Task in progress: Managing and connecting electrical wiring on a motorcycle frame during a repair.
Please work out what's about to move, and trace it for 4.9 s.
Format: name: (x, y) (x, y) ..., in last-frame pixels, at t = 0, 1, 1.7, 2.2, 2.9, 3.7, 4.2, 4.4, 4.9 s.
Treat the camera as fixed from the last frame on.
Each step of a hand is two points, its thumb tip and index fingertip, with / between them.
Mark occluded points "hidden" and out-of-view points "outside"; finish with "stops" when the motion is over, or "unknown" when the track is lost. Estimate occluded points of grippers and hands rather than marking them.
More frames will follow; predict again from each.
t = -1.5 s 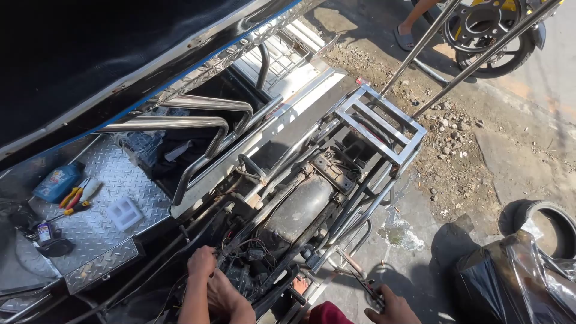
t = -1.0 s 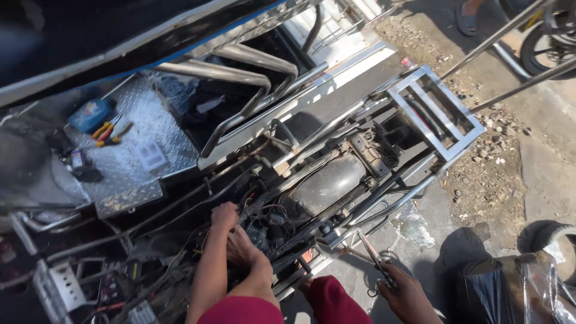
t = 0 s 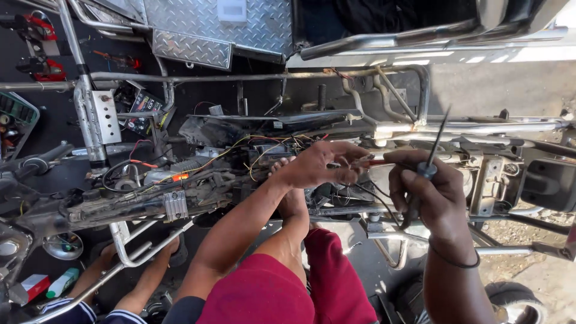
circuit test light probe with black lead and clip: (425, 171) (427, 199) (398, 217) (397, 232) (394, 234) (362, 152) (357, 145) (356, 147) (354, 149)
bundle of red, yellow and black wires: (292, 141) (292, 141) (292, 141) (292, 141) (292, 141) (332, 132) (324, 128) (322, 127) (322, 134)
left hand: (356, 178)/(370, 154) (216, 138)/(216, 115) (274, 151)/(284, 140) (280, 143)/(284, 144) (283, 141)/(299, 133) (315, 131)/(319, 130) (312, 129)/(318, 124) (309, 118)/(316, 115) (324, 140)/(330, 130)
right hand: (407, 173)/(390, 156) (439, 200)/(432, 190) (385, 225)/(385, 214) (382, 232)/(382, 223) (380, 234)/(380, 224) (351, 149)/(349, 145) (340, 140)/(343, 135) stops

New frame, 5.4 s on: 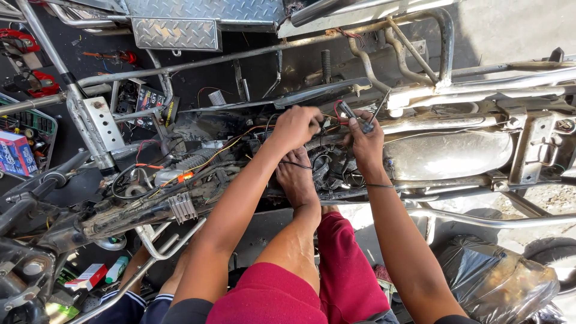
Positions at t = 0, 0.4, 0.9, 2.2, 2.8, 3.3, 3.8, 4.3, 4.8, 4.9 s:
circuit test light probe with black lead and clip: (367, 127) (366, 127) (368, 132) (366, 138) (362, 139) (367, 148) (358, 159) (351, 163) (355, 158) (357, 155)
left hand: (319, 128)/(322, 123) (314, 125)/(319, 120) (314, 118)/(322, 118) (309, 129)/(302, 130) (330, 114)/(319, 123) (328, 122)/(329, 110) (322, 121)/(320, 108) (326, 119)/(322, 107) (318, 113)/(326, 106) (310, 108)/(316, 102)
right hand: (351, 118)/(354, 112) (350, 117)/(353, 112) (351, 123)/(354, 118) (351, 128)/(353, 123) (345, 131)/(348, 124) (353, 138)/(355, 133) (343, 153)/(347, 147) (334, 158)/(341, 150) (337, 154)/(343, 146) (341, 152)/(346, 146)

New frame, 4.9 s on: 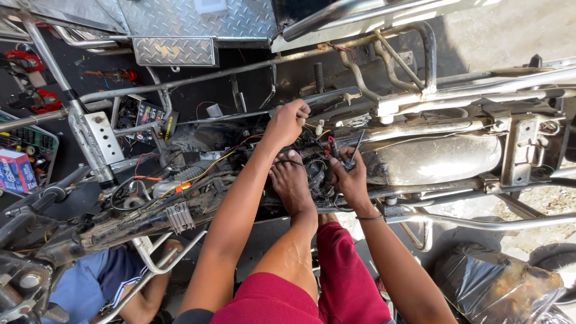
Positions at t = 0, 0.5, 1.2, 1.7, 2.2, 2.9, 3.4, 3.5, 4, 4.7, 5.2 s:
circuit test light probe with black lead and clip: (349, 163) (360, 142) stops
bundle of red, yellow and black wires: (306, 131) (272, 136) (271, 137) (274, 137) (274, 139) (281, 135) (283, 136) (284, 135) (289, 133) (288, 133) (282, 134)
left hand: (302, 118)/(308, 113) (238, 135)/(242, 130) (245, 134)/(247, 136) (243, 134)/(246, 138) (248, 138)/(249, 140) (269, 146)/(274, 144) (275, 147)/(278, 143) (275, 142)/(279, 139) (282, 132)/(283, 129) (282, 137)/(291, 122) (270, 129)/(278, 124)
right hand: (334, 160)/(338, 154) (346, 136)/(347, 132) (346, 135)/(348, 131) (344, 136)/(346, 131) (344, 135)/(346, 131) (345, 134)/(347, 130) (346, 135)/(346, 130) (346, 135)/(347, 131) (343, 136)/(345, 132) (343, 136)/(344, 132) (347, 133)/(349, 130)

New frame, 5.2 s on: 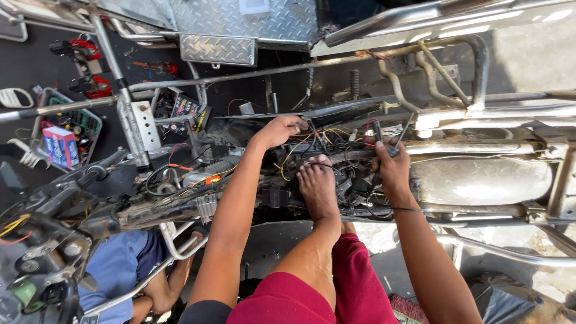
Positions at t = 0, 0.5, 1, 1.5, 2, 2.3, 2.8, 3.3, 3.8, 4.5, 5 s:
circuit test light probe with black lead and clip: (393, 150) (392, 150) (391, 151) (391, 150) (392, 150) (392, 155) (392, 154) (389, 149) (388, 150) (383, 171) (388, 143)
left hand: (300, 131)/(309, 127) (283, 143)/(289, 140) (285, 140)/(290, 141) (290, 142)/(294, 143) (303, 145)/(307, 143) (304, 129)/(309, 128) (320, 134)/(326, 130) (316, 131)/(328, 123) (316, 117)/(325, 119) (316, 110)/(330, 122) (323, 114)/(329, 129)
right hand: (378, 142)/(381, 139) (379, 143)/(380, 140) (378, 143)/(379, 140) (377, 143)/(379, 140) (377, 142)/(379, 139) (374, 148)/(377, 143) (375, 146)/(378, 142) (373, 143)/(377, 139) (372, 145)/(377, 142) (368, 165)/(372, 158) (372, 135)/(376, 131)

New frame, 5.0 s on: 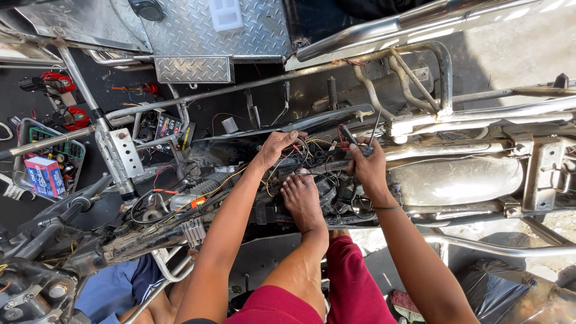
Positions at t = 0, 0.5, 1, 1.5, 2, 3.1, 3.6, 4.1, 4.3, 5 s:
circuit test light probe with black lead and clip: (367, 150) (369, 147) (368, 152) (364, 151) (363, 148) (362, 150) (362, 149) (359, 146) (356, 143) (317, 140)
left hand: (299, 129)/(308, 142) (287, 138)/(283, 141) (315, 143)/(306, 150) (316, 157)/(304, 158) (318, 154)/(304, 157) (290, 141)/(305, 139) (287, 159)/(294, 150) (282, 145)/(280, 139) (285, 146)/(281, 138) (286, 141)/(282, 135)
right hand: (351, 144)/(354, 140) (353, 141)/(358, 140) (351, 143)/(357, 143) (349, 143)/(355, 142) (347, 142)/(353, 140) (346, 142)/(354, 141) (348, 141)/(356, 140) (346, 141)/(353, 140) (343, 139)/(349, 137) (315, 149)/(314, 145)

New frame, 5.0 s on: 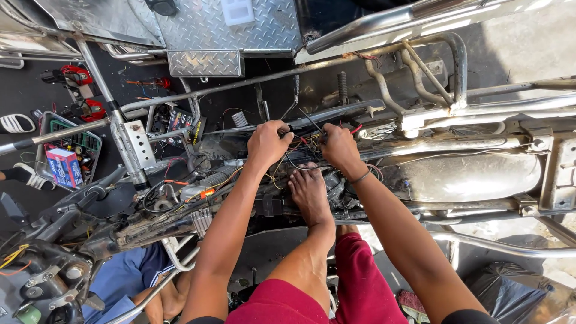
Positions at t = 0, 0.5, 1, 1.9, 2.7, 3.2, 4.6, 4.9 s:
circuit test light probe with black lead and clip: (324, 135) (328, 131) (328, 127) (336, 127) (336, 130) (337, 132) (335, 130) (342, 131)
bundle of red, yellow and black wires: (302, 141) (302, 142) (307, 141) (302, 144) (304, 142) (315, 144) (296, 151) (296, 151)
left hand: (291, 134)/(288, 129) (291, 137)/(289, 132) (296, 142)/(302, 136) (279, 155)/(284, 149) (292, 149)/(294, 151) (310, 145)/(310, 144) (349, 251)/(361, 241) (361, 221)/(355, 226)
right hand: (321, 144)/(321, 140) (329, 140)/(329, 137) (328, 136)/(330, 134) (331, 135)/(331, 136) (330, 137)/(332, 137) (329, 143)/(331, 142) (329, 143)/(327, 138) (333, 146)/(333, 141)

